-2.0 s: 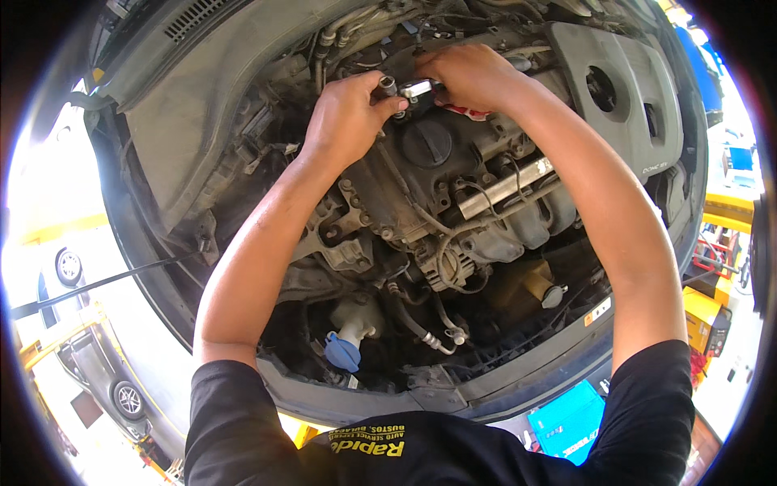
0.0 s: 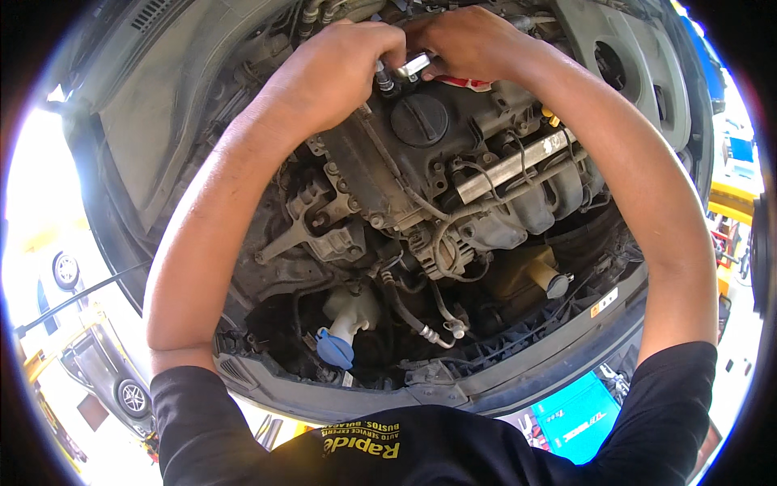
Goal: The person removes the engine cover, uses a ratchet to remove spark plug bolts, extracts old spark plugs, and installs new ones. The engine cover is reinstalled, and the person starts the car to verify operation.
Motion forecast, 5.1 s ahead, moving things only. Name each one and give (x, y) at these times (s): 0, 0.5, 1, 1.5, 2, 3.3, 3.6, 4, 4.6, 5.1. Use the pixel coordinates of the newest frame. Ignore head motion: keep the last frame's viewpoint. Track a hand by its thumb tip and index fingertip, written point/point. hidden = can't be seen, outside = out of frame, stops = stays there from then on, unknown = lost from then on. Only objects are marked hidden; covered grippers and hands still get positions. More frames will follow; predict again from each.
ratchet with blue handle: (421, 62) (421, 57) (415, 60) (403, 59) (412, 53) (373, 69) (372, 43) (367, 49) (374, 52) (373, 61)
chrome socket extension: (382, 79) (386, 75) (382, 77) (377, 70) (374, 68) (368, 88) (380, 62) (376, 66) (376, 71) (384, 77)
dirty rag with red trim: (465, 83) (465, 79) (467, 83) (462, 88) (466, 84) (446, 87) (451, 81) (443, 88) stops
left hand: (414, 64)/(408, 37) (403, 59)/(399, 44) (390, 59)/(397, 42) (378, 58)/(382, 42) (369, 63)/(376, 43) (400, 81)/(391, 65) (405, 85)/(393, 66) (398, 78)/(401, 60) (392, 74)/(380, 49) (401, 74)/(391, 60)
right hand: (441, 71)/(450, 58) (445, 65)/(440, 53) (433, 72)/(438, 58) (423, 74)/(436, 62) (439, 70)/(441, 58) (408, 65)/(427, 55) (403, 52)/(425, 49) (396, 54)/(414, 48) (405, 52)/(425, 45) (408, 56)/(426, 50)

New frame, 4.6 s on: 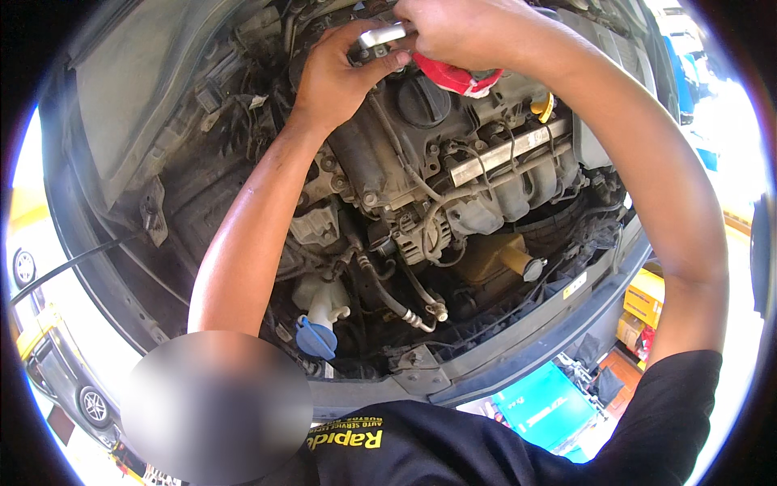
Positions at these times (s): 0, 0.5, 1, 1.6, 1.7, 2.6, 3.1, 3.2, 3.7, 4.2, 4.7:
ratchet with blue handle: (393, 33) (389, 41) (384, 39) outside outside (429, 14) (426, 25) (502, 84) (429, 15) (422, 21) (430, 24)
chrome socket extension: (381, 53) (387, 60) (377, 58) (404, 38) (401, 38) (407, 38) (408, 35) (405, 42) (408, 38) stops
dirty rag with red trim: (460, 77) (454, 74) (451, 80) (482, 72) (479, 33) (438, 35) (437, 74) (422, 68) (452, 50) (441, 104) (472, 101)
left hand: (398, 58)/(388, 33) (405, 60)/(395, 45) (412, 64)/(398, 45) (401, 55)/(403, 46) (400, 55)/(403, 46) (405, 53)/(411, 49) (411, 57)/(400, 32) (408, 52)/(398, 36) (407, 54)/(414, 50) (416, 53)/(407, 43) (415, 57)/(406, 44)
right hand: (426, 37)/(442, 35) (426, 42)/(441, 40) (411, 48)/(432, 39) (469, 8)/outside outside (447, 28)/(413, 7) (437, 38)/(417, 13) (427, 45)/(412, 16) (422, 22)/outside (421, 33)/(438, 20) (415, 42)/(422, 18)

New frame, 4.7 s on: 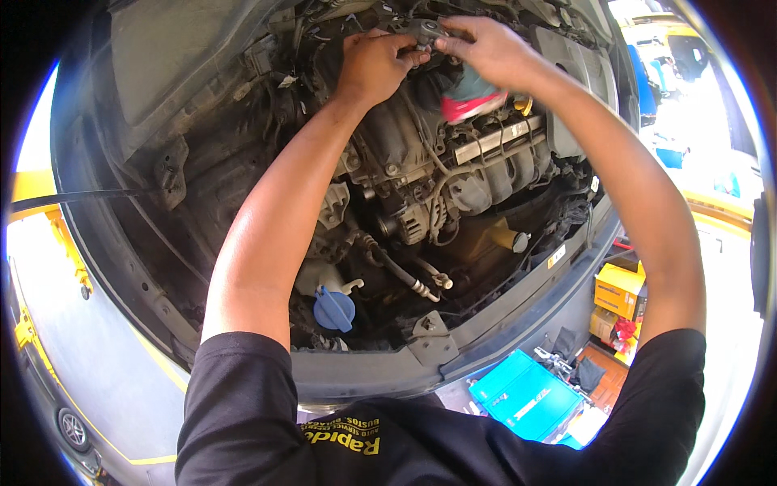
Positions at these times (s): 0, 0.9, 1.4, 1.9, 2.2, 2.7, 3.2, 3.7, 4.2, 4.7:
ratchet with blue handle: (444, 34) (449, 30) (464, 103) (452, 42) (451, 38) (457, 40) (486, 63) (459, 39) (474, 35) (481, 44)
dirty rag with red trim: (472, 96) (338, 182) (252, 290) (269, 310) (270, 312) (272, 314) (253, 310) stops
left hand: (427, 59)/(418, 49) (317, 168)/(317, 139) (228, 315)/(221, 289) (263, 329)/(247, 312) (266, 331)/(251, 313) (265, 334)/(253, 314) (229, 329)/(218, 298) (212, 327)/(210, 290) (220, 327)/(215, 294) (219, 329)/(216, 295)
right hand: (434, 47)/(436, 29) (437, 42)/(425, 25) (413, 38)/(437, 55) (433, 50)/(445, 46) (424, 46)/(436, 36) (439, 43)/(440, 17) (433, 34)/(446, 22) (438, 46)/(432, 21) (429, 39)/(424, 17) (427, 37)/(430, 19)

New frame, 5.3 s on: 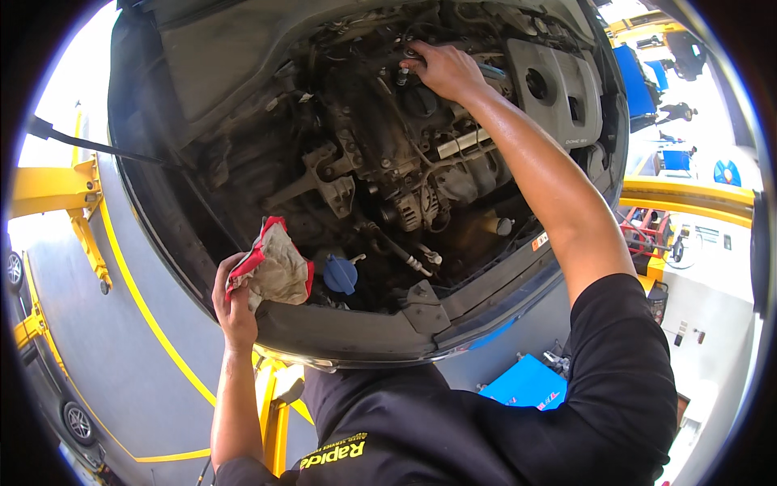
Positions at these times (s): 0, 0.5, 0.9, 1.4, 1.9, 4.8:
ratchet with blue handle: (456, 63) (457, 68) (460, 54) (359, 243) (300, 394) (291, 64)
chrome socket extension: (404, 73) (403, 74) (408, 67) hidden hidden (318, 57)
dirty rag with red trim: (273, 265) (275, 269) (267, 262) (371, 200) (244, 364) (307, 107)
grey plastic engine cover: (556, 94) (556, 94) (556, 94) (556, 94) (544, 97) outside
left hand: (245, 282)/(245, 256) (245, 288)/(246, 260) (233, 271)/(240, 249) (340, 192)/(358, 175) (212, 338)/(250, 318) (308, 61)/(300, 45)
right hand: (403, 62)/(412, 46) (400, 64)/(411, 47) (402, 57)/(409, 36) (403, 265)/(386, 227) (537, 89)/(571, 94) unknown

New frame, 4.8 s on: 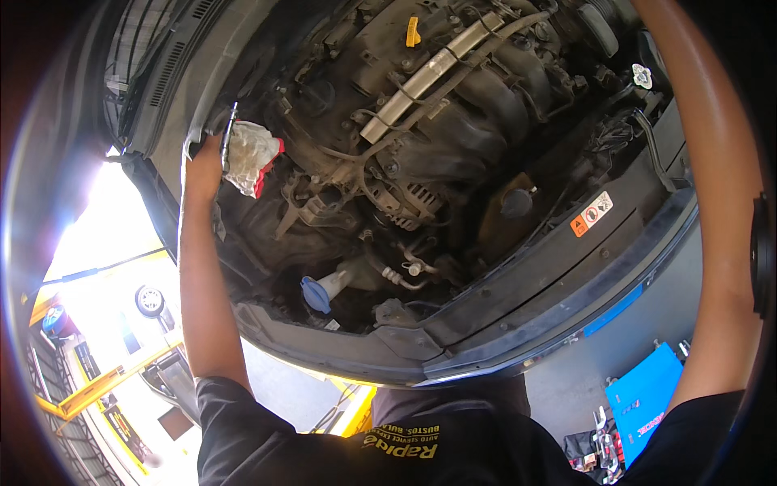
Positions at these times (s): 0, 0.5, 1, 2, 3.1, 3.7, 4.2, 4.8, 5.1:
ratchet with blue handle: (212, 141) (224, 154) (233, 157) hidden (203, 146) (219, 162) (222, 154) (386, 370) (459, 428)
chrome socket extension: (232, 118) (238, 125) (244, 134) hidden hidden hidden hidden (438, 334) (501, 396)
dirty rag with red trim: (251, 157) (257, 167) (261, 179) (302, 210) (263, 180) (282, 168) (289, 157) (439, 403) (500, 436)
grey plastic engine cover: (225, 55) (240, 61) (290, 26) (379, 73) (401, 95) (383, 77) (385, 67) (393, 60) (393, 60)
left hand: (217, 134)/(217, 118) (221, 147)/(222, 132) (228, 159)/(216, 132) (303, 176)/(285, 115) (296, 132)/(272, 90) (304, 124)/(269, 86) (306, 117)/(269, 82) (401, 353)/(440, 291) (427, 422)/(479, 393)

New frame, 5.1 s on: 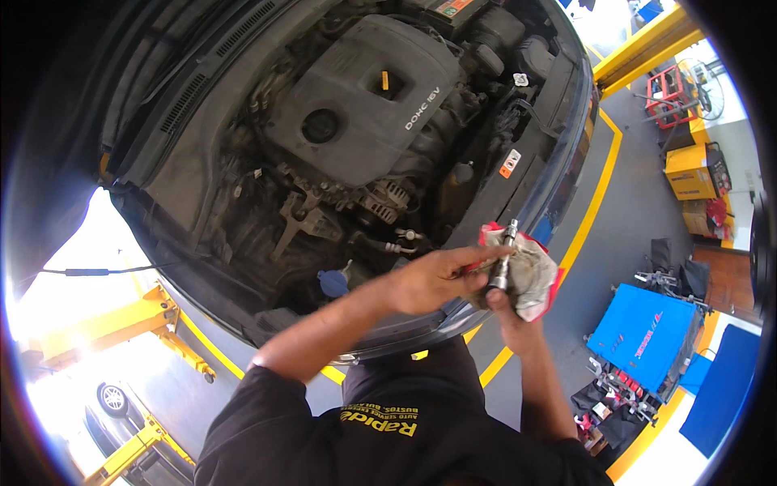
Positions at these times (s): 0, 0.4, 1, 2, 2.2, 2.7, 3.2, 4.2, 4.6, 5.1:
ratchet with blue handle: (498, 282) (574, 354) (570, 357) (682, 274) (679, 215) (664, 130) (654, 63) outside outside hidden
chrome socket extension: (509, 238) (597, 314) (581, 325) (680, 254) (679, 197) (660, 123) (648, 55) hidden hidden hidden
dirty rag with red trim: (524, 270) (589, 340) (583, 347) (638, 206) (672, 209) (646, 132) (637, 60) outside outside outside
left hand: (477, 282)/(496, 253) (320, 99)/(289, 88) (581, 326)/(584, 332) (638, 175)/(641, 191) (670, 185)/(672, 199) (645, 120)/(644, 122) (632, 47)/(630, 51) outside outside outside
right hand: (491, 298)/(502, 259) (579, 337)/(574, 341) (585, 353)/(571, 343) (679, 273)/(681, 261) (680, 224)/(682, 206) (668, 134)/(660, 127) (655, 63)/(647, 58) outside outside outside

